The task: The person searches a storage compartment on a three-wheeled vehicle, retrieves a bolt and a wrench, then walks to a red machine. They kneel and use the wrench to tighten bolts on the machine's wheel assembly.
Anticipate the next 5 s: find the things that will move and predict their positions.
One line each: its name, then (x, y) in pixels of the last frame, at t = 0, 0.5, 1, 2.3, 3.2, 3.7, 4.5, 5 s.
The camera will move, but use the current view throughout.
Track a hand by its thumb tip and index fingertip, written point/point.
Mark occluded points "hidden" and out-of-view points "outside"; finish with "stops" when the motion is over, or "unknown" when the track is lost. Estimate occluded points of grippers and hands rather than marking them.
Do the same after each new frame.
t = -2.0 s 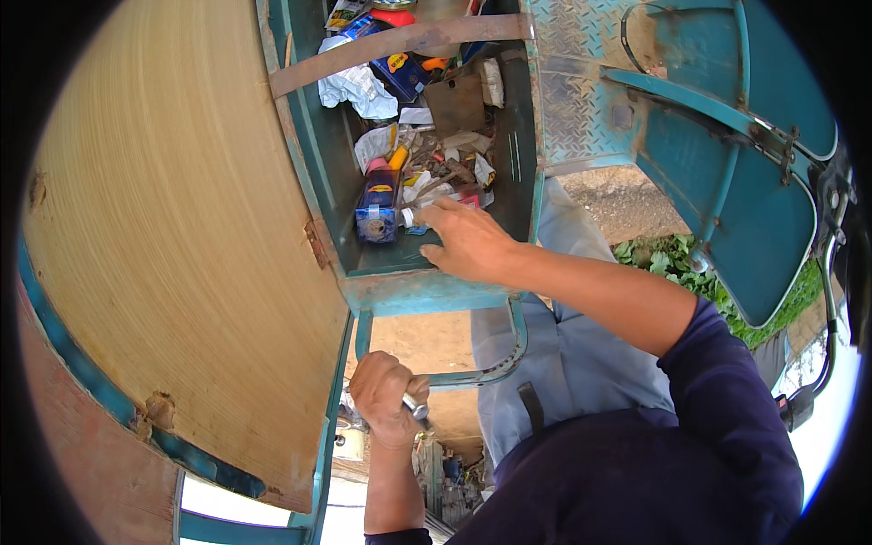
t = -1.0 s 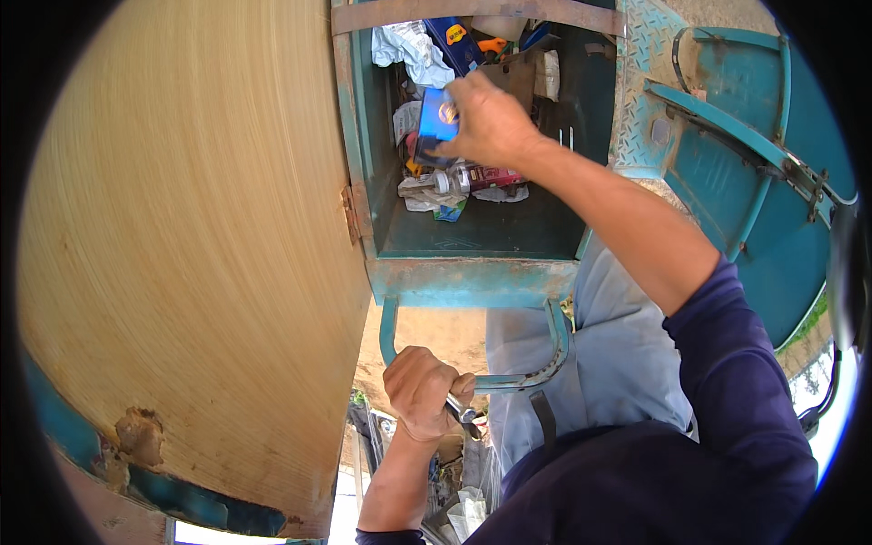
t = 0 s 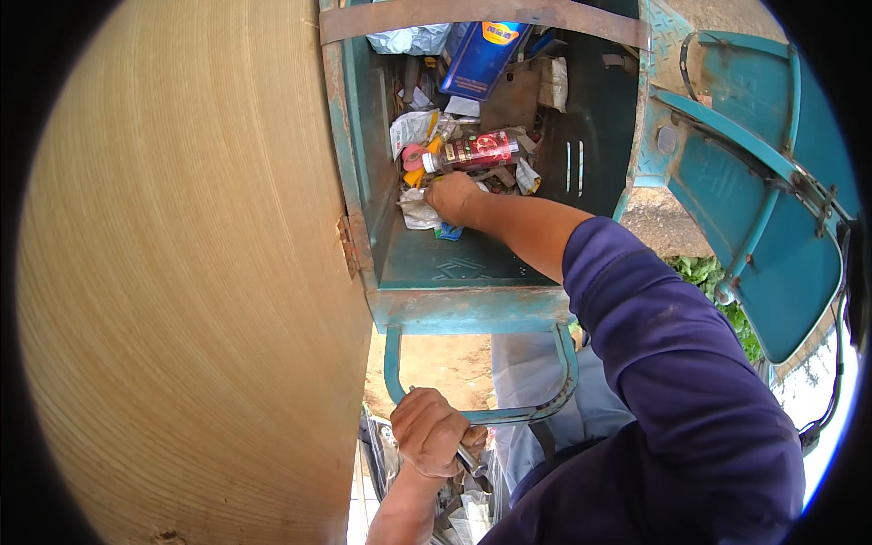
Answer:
crumpled white wrapper: (418, 207) (420, 131) (399, 71) (399, 97) stops
long silver bolt: (467, 459) (463, 460) (462, 460) (474, 453) (468, 427) (437, 455) outside outside
short silver bolt: hidden hidden hidden hidden hidden (509, 434) outside outside
dark drill bit: (482, 481) (476, 482) (476, 483) (488, 474) (482, 444) (455, 510) outside outside
left hand: (483, 416)/(460, 420) (479, 408)/(456, 424) (483, 420)/(456, 420) (488, 410)/(463, 418) (476, 387)/(463, 399) (509, 441)/(476, 412) outside outside
right hand: (443, 203)/(437, 197) (451, 139)/(453, 125) (417, 86)/(414, 73) (488, 170)/(489, 171) (489, 200)/(483, 198) (552, 452)/(544, 434) outside outside

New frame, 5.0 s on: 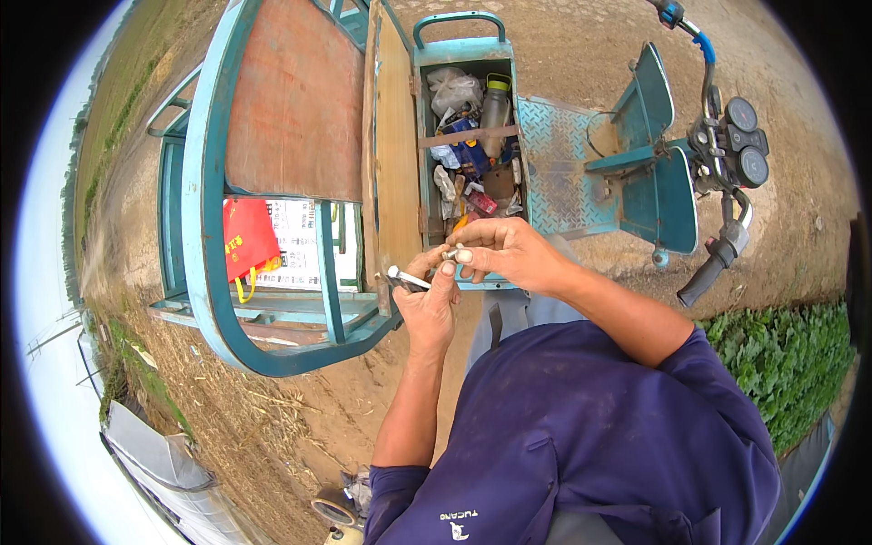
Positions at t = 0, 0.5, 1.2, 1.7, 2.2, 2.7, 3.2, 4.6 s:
long silver bolt: (411, 279) (411, 279) (409, 274) (411, 282) (411, 287) (394, 281) (424, 287) (431, 286)
short silver bolt: (451, 255) (453, 253) (451, 252) (397, 247) (433, 259) (432, 249) (470, 259) (477, 269)
small metal nut: hidden hidden (465, 252) (476, 285) (471, 287) (480, 267) (481, 257) (485, 267)
dark drill bit: (396, 282) (390, 281) (390, 275) (356, 286) (373, 299) (373, 285) (403, 288) (409, 285)
left hand: (448, 262)/(442, 247) (447, 262)/(445, 248) (434, 256)/(443, 246) (378, 256)/(394, 243) (413, 271)/(422, 251) (421, 261)/(423, 243) (467, 270)/(455, 253) (471, 275)/(465, 269)
right hand: (466, 261)/(452, 244) (466, 261)/(458, 252) (473, 257)/(468, 244) (481, 295)/(473, 275) (474, 295)/(466, 276) (489, 277)/(479, 258) (484, 267)/(473, 247) (490, 277)/(481, 262)

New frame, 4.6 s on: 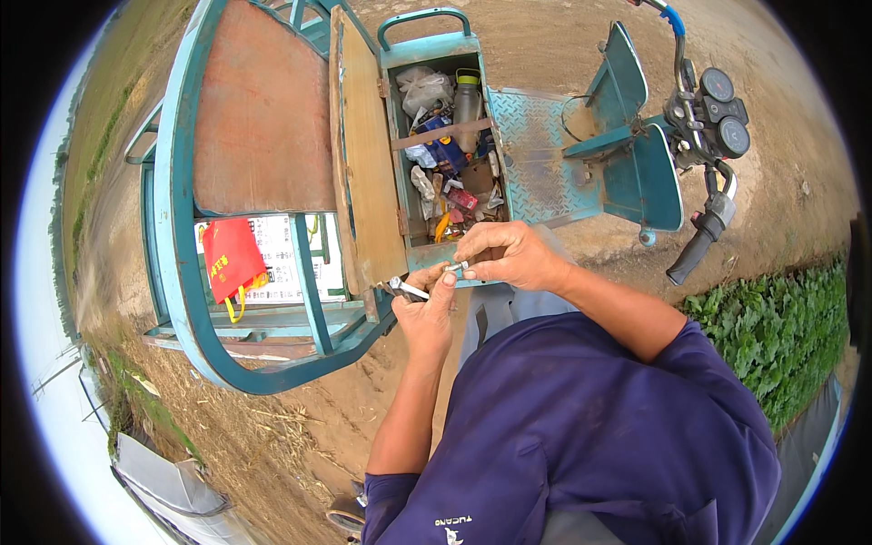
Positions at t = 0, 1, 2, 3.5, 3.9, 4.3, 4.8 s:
long silver bolt: (411, 289) (445, 286) (455, 330) (450, 243) (441, 234) (549, 230) (485, 317)
short silver bolt: (456, 267) (484, 256) hidden hidden hidden hidden hidden
dark drill bit: (390, 290) (436, 286) (424, 365) hidden hidden hidden hidden
hinged wooden seat lid: (364, 157) (364, 157) (364, 157) (362, 172) (375, 149) (434, 155) (400, 226)
left hand: (450, 273)/(445, 268) (474, 276)/(464, 271) (445, 364)/(457, 356) (458, 412)/(456, 403) (472, 416)/(470, 410) (489, 439)/(489, 437) (466, 441)/(466, 437)
right hand: (470, 274)/(459, 260) (488, 246)/(491, 258) (453, 296)/(453, 299) (393, 211)/(407, 214) (377, 216)/(397, 202) (501, 199)/(509, 201) (446, 276)/(447, 277)

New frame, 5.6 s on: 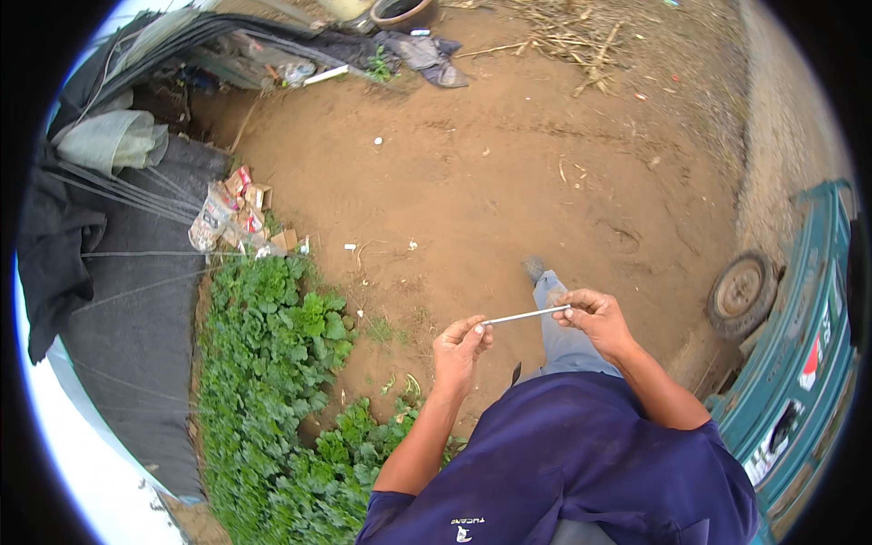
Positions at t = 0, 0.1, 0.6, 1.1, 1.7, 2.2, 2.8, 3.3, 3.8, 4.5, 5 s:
long silver bolt: (525, 315) (476, 271) (306, 140) (244, 110) (217, 111) (204, 102) (186, 98) (180, 102) (179, 99) (169, 102) (170, 91)
left hand: (480, 325)/(481, 317) (433, 290)/(434, 282) (287, 160)/(287, 157) (241, 113)/(240, 114) (219, 108)/(222, 108) (203, 104)/(205, 105) (185, 101)/(185, 101) (179, 105)/(180, 106) (178, 101)/(179, 102) (168, 102)/(169, 102) (168, 94)/(169, 94)
right hand: (569, 312)/(560, 299) (517, 255)/(508, 246) (327, 114)/(327, 118) (254, 92)/(259, 96) (221, 102)/(223, 103) (209, 89)/(212, 91) (190, 91)/(190, 93) (179, 101)/(180, 102) (177, 99)/(178, 100) (170, 100)/(171, 102) (172, 88)/(173, 88)

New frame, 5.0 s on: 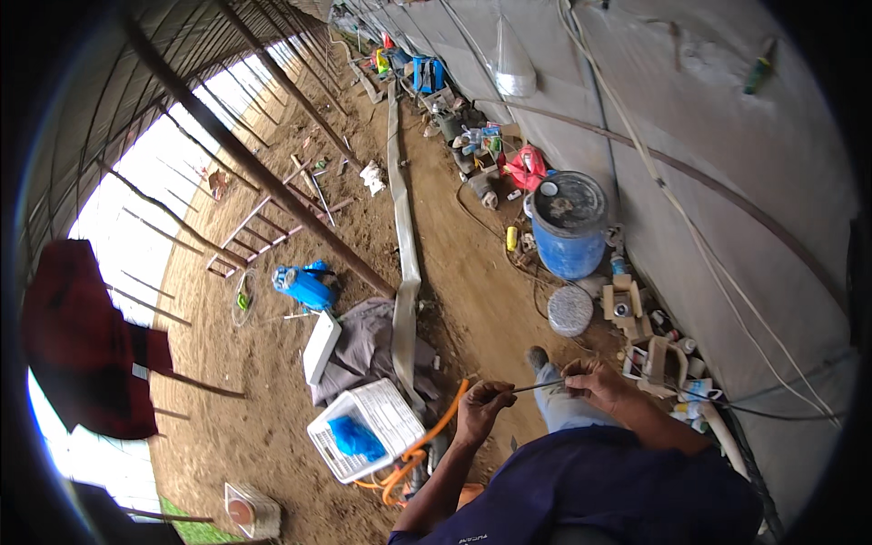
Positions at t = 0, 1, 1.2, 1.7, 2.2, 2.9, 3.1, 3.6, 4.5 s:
long silver bolt: (537, 386) (385, 146) hidden hidden hidden (325, 98) (319, 96) hidden hidden
left hand: (509, 395)/(508, 389) (380, 147)/(380, 153) (367, 187)/(366, 191) (361, 137)/(362, 139) (353, 112)/(353, 116) (325, 97)/(326, 99) (320, 96)/(320, 98) (311, 118)/(312, 120) (279, 130)/(279, 132)
right hand: (568, 381)/(562, 376) (456, 124)/(457, 126) (425, 111)/(425, 113) (406, 92)/(408, 94) (395, 78)/(396, 79) (372, 78)/(373, 79) (362, 81)/(361, 80) (333, 86)/(333, 87) (288, 104)/(289, 104)

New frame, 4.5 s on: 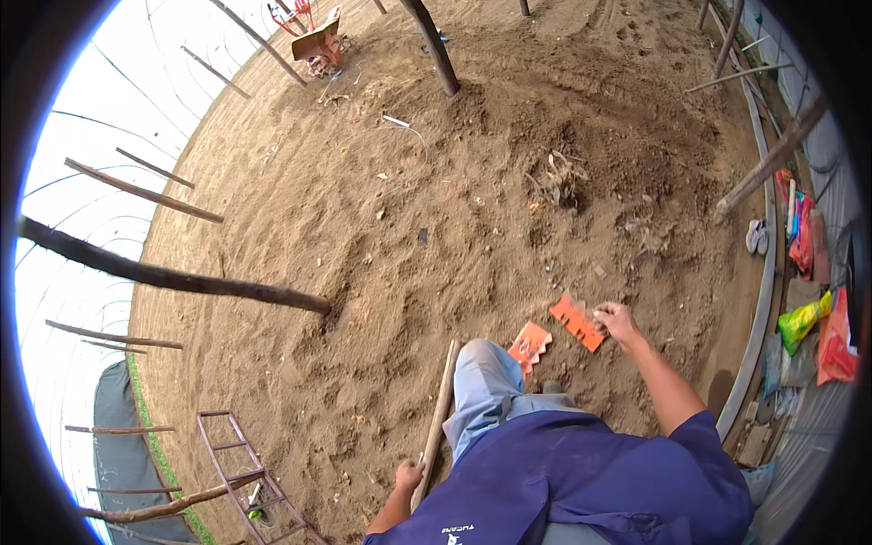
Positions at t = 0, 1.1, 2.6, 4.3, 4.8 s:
long silver bolt: hidden (365, 163) (347, 35) (364, 35) (352, 49)
left hand: (422, 463)/(417, 466) (364, 159)/(364, 169) (347, 33)/(348, 36) (366, 56)/(367, 58) (360, 75)/(359, 77)
right hand: (597, 314)/(596, 315) (438, 63)/(440, 67) (405, 27)/(405, 28) (366, 29)/(366, 31) (356, 44)/(356, 46)

